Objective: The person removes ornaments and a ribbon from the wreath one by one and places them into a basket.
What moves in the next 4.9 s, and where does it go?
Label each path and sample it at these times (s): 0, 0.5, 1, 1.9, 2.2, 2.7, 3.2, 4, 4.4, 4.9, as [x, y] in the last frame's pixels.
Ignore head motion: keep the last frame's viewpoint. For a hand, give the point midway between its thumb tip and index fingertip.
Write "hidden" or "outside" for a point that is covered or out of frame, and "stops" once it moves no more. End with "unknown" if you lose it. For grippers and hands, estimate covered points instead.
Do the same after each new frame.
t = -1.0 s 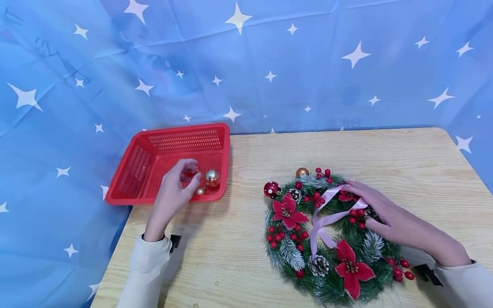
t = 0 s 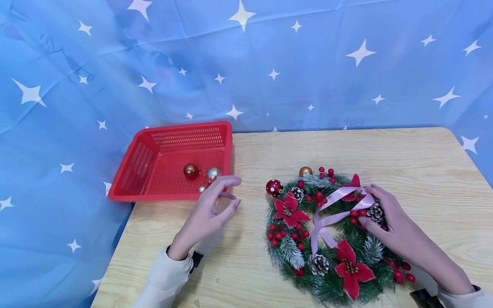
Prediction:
red polka-dot ball ornament: [273, 188] [273, 188] [273, 188] [273, 188] [273, 188] [273, 188] [273, 188] [269, 215] [267, 216] [264, 217]
left hand: [246, 194] [252, 196] [254, 197] [257, 199] [258, 200] [261, 203] [266, 208] [273, 217] stops
right hand: [370, 201] [369, 200] [366, 198] [363, 198] [362, 198] [361, 199] [359, 200] [356, 199] [355, 199] [351, 195]

